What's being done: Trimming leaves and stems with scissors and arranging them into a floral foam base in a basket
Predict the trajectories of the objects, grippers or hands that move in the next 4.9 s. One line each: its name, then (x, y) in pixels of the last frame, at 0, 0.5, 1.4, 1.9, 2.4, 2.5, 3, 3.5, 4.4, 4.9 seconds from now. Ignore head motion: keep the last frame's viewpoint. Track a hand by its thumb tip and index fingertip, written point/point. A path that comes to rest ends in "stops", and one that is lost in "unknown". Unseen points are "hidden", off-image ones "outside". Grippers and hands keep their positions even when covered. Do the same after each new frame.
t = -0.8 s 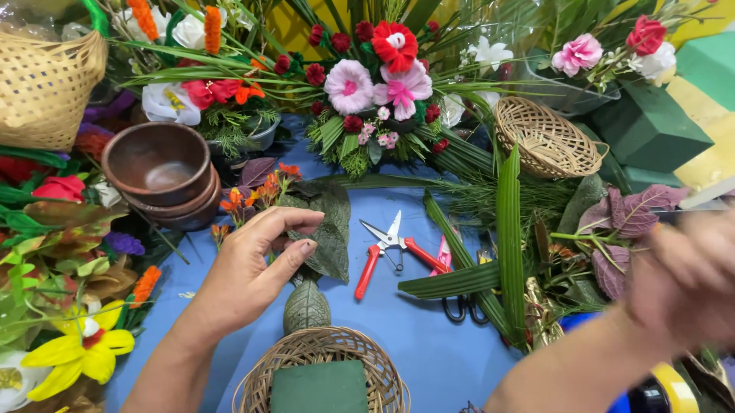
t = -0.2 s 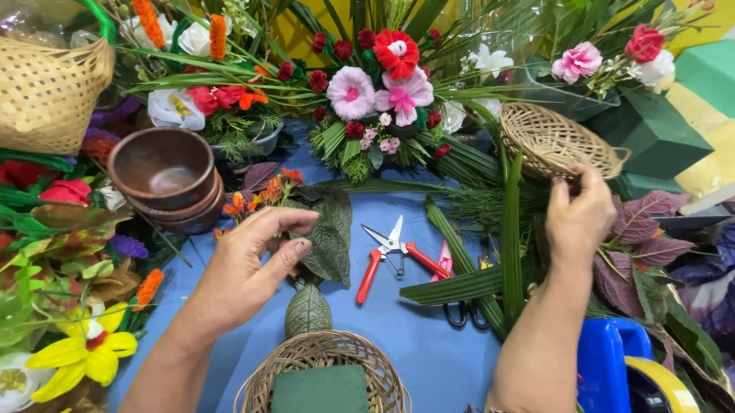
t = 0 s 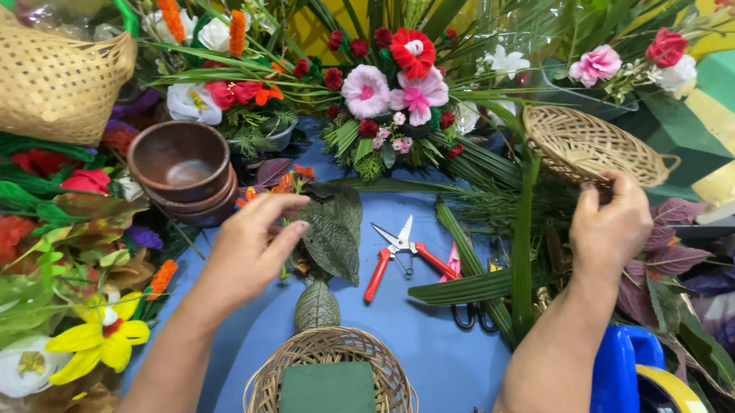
empty oval wicker basket: (594, 147) (592, 155) (573, 154) stops
round wicker basket with green floral foam: (330, 380) (330, 380) (300, 365) (268, 357) stops
sprig of purple leaves: (660, 247) (660, 247) (660, 247) (671, 238) (686, 244) (693, 249) (677, 236) stops
bunch of feathery green foliage: (505, 211) (505, 211) (505, 211) (505, 211) (505, 211) (505, 211) (505, 211) (505, 211) (542, 215) (536, 182)
long ribbed palm leaf: (523, 247) (523, 247) (523, 247) (523, 247) (523, 247) (523, 247) (523, 247) (523, 247) (523, 247) (496, 269)
left hand: (306, 228)/(310, 205) (338, 293)/(340, 265) (290, 322)/(295, 327) (246, 314)/(270, 314) (288, 306)/(299, 243) (282, 307)/(293, 238) (274, 302)/(282, 237) (273, 302)/(279, 240) (280, 295)/(287, 239) (279, 294)/(286, 239)
right hand: (593, 190)/(605, 175) (597, 189)/(611, 175) (599, 206)/(616, 196) (588, 220)/(590, 224) (594, 243)/(619, 210) (599, 251)/(629, 218) (635, 169)/(638, 170) (601, 242)/(607, 237) (586, 256)/(578, 239) (613, 220)/(602, 194)

